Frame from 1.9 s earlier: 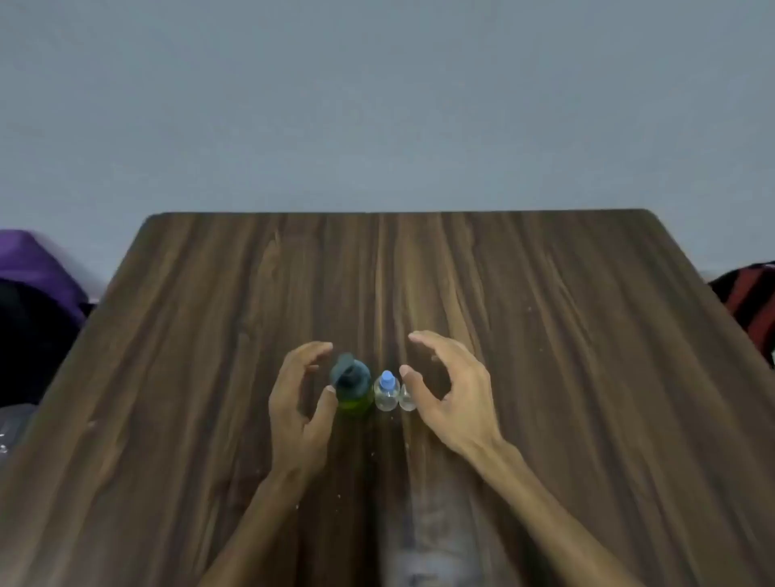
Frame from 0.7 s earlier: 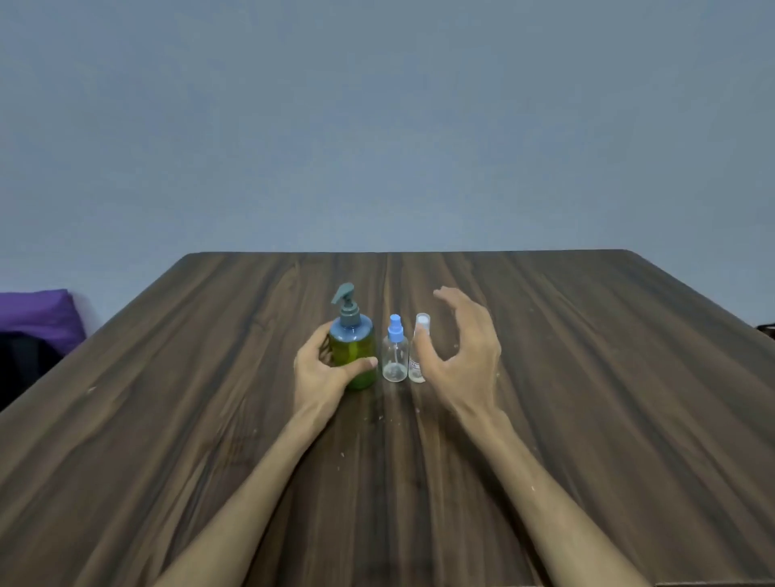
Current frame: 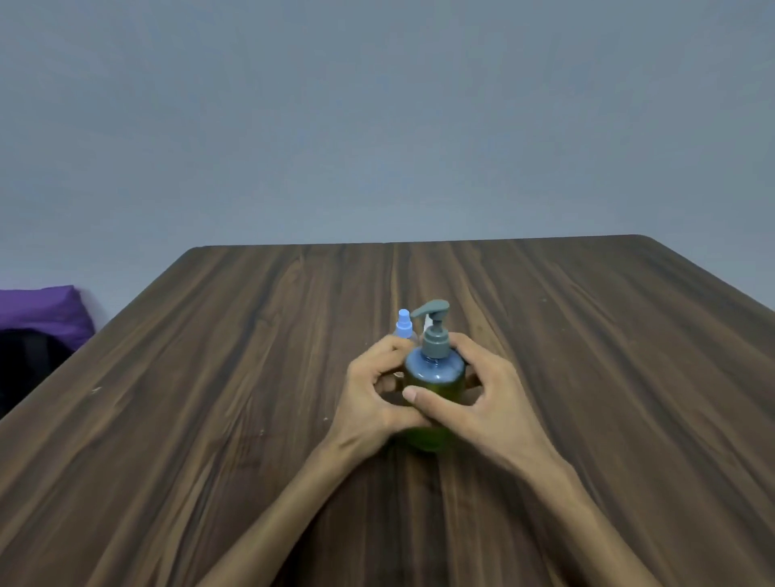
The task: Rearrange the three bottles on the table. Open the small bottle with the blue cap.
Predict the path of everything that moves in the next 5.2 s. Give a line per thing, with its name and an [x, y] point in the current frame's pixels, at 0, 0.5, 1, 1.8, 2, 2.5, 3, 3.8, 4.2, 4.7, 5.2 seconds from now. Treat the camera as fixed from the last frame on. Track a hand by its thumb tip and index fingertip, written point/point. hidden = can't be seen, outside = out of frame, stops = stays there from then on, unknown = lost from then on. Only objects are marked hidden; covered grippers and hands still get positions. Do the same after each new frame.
green pump bottle: [434, 385] [501, 336] [473, 343] stops
small clear bottle (blue-capped): [403, 343] [403, 343] [390, 359] [414, 388] [400, 395] [388, 375] [382, 384] [401, 372] stops
blue spray cap with tube: [403, 323] [403, 323] [384, 322] [399, 335] [399, 335] [378, 322] [365, 335] [364, 315] [297, 313] [374, 363] [389, 360]
left hand: [434, 407]/[431, 353] [408, 360]/[387, 312] [402, 356]/[390, 336] [422, 376]/[425, 344] [412, 367]/[425, 344] [376, 326]/[403, 334] [367, 343]/[402, 334] [378, 322]/[373, 307] [301, 307]/[301, 310] [384, 363]/[365, 357] [399, 362]/[369, 360]
right hand: [409, 389]/[421, 344] [477, 327]/[497, 298] [450, 338]/[470, 310] [426, 386]/[427, 363] [398, 395]/[397, 374] [380, 373]/[373, 365] [369, 383]/[374, 377] [378, 382]/[394, 371] [389, 376]/[403, 368] stops

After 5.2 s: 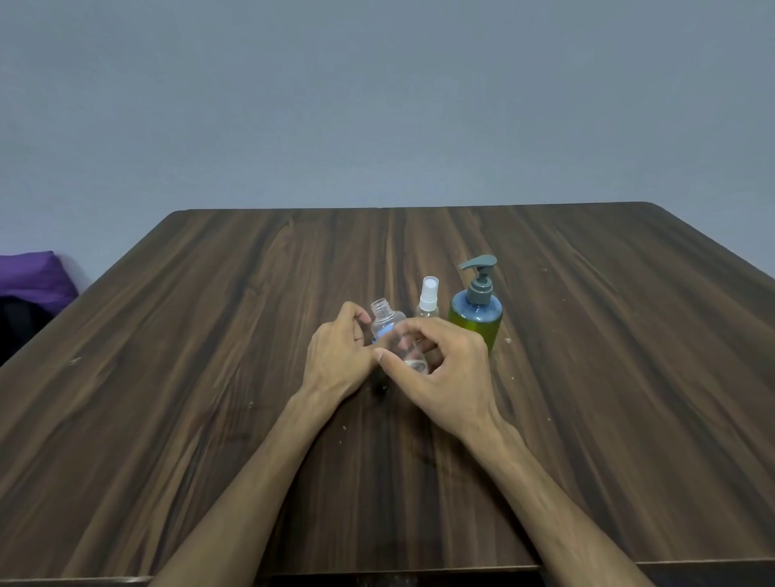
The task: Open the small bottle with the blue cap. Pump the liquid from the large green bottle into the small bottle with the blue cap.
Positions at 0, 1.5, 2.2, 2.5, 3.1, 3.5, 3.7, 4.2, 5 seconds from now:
green pump bottle: [476, 315] [476, 315] [470, 338] [456, 361] [453, 368] [453, 369] [454, 370] [452, 374] [474, 393]
small clear bottle (blue-capped): [396, 339] [399, 335] [418, 314] [415, 328] [407, 330] [415, 327] [416, 328] [415, 336] [441, 348]
left hand: [394, 333]/[363, 331] [412, 332]/[410, 322] [439, 323]/[438, 311] [438, 334]/[441, 316] [435, 340]/[435, 320] [440, 330]/[438, 315] [439, 329]/[433, 319] [443, 338]/[435, 325] [466, 349]/[462, 325]
right hand: [385, 346]/[397, 334] [409, 359]/[410, 331] [463, 260]/[453, 262] [447, 276]/[436, 278] [426, 278]/[409, 295] [421, 276]/[413, 302] [422, 285]/[412, 311] [417, 285]/[421, 312] [462, 322]/[433, 333]

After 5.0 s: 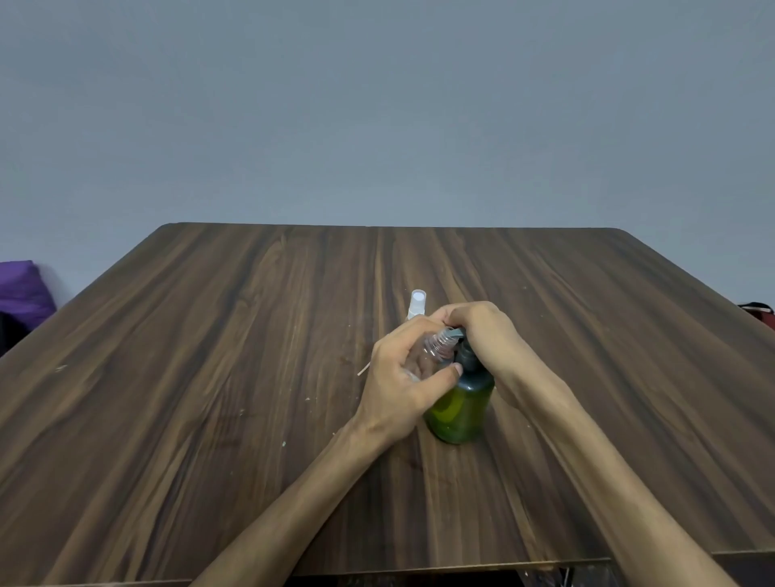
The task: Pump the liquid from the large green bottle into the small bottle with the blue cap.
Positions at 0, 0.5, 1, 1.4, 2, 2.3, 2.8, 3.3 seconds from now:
right hand: [449, 331]/[421, 341] [446, 337]/[422, 340] [455, 305]/[437, 349] [459, 309]/[442, 352] [469, 314]/[454, 363] [474, 315]/[453, 359] [475, 316]/[455, 367] [471, 317]/[463, 374]

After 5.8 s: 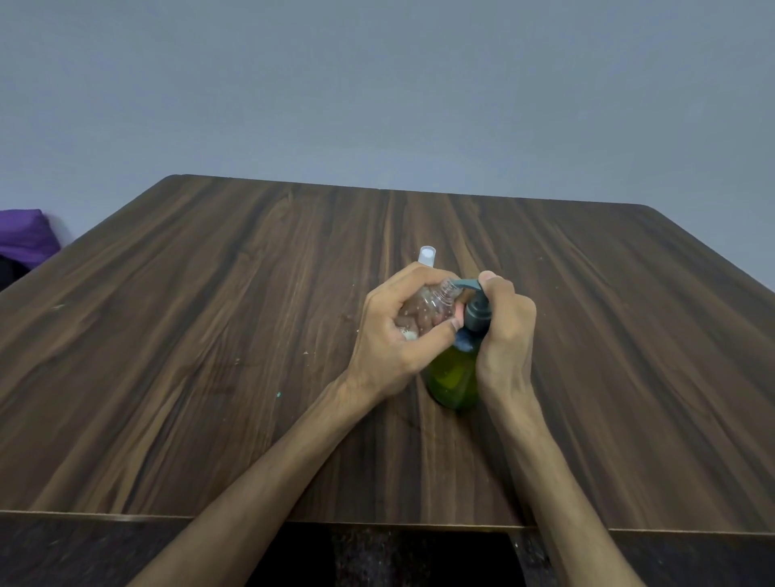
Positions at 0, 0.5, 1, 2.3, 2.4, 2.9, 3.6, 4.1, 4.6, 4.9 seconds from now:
right hand: [473, 278]/[456, 301] [475, 273]/[455, 295] [471, 271]/[453, 293] [473, 249]/[463, 267] [477, 245]/[464, 261] [474, 257]/[473, 272] [474, 250]/[481, 262] [473, 255]/[475, 267] stops

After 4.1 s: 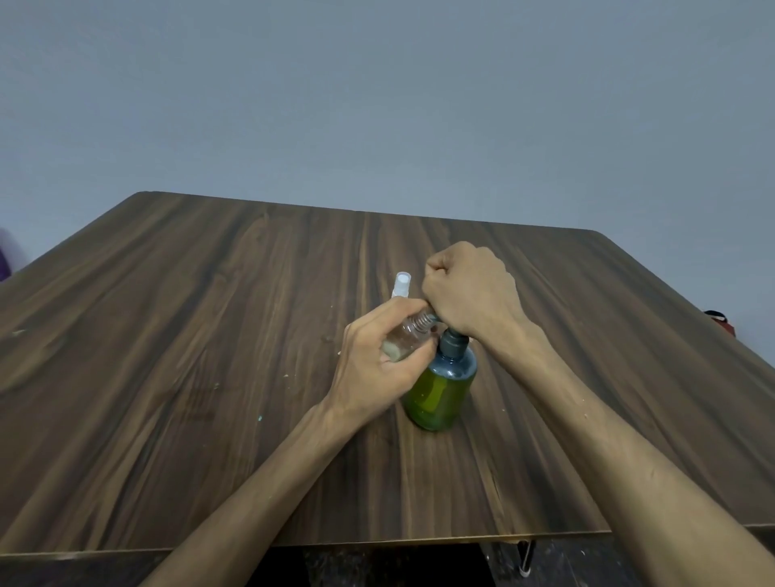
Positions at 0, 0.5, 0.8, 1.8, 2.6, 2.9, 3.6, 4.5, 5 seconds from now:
right hand: [447, 281]/[450, 293] [447, 279]/[450, 292] [448, 282]/[450, 294] [453, 276]/[448, 290] [453, 274]/[451, 288] [451, 274]/[438, 286] stops

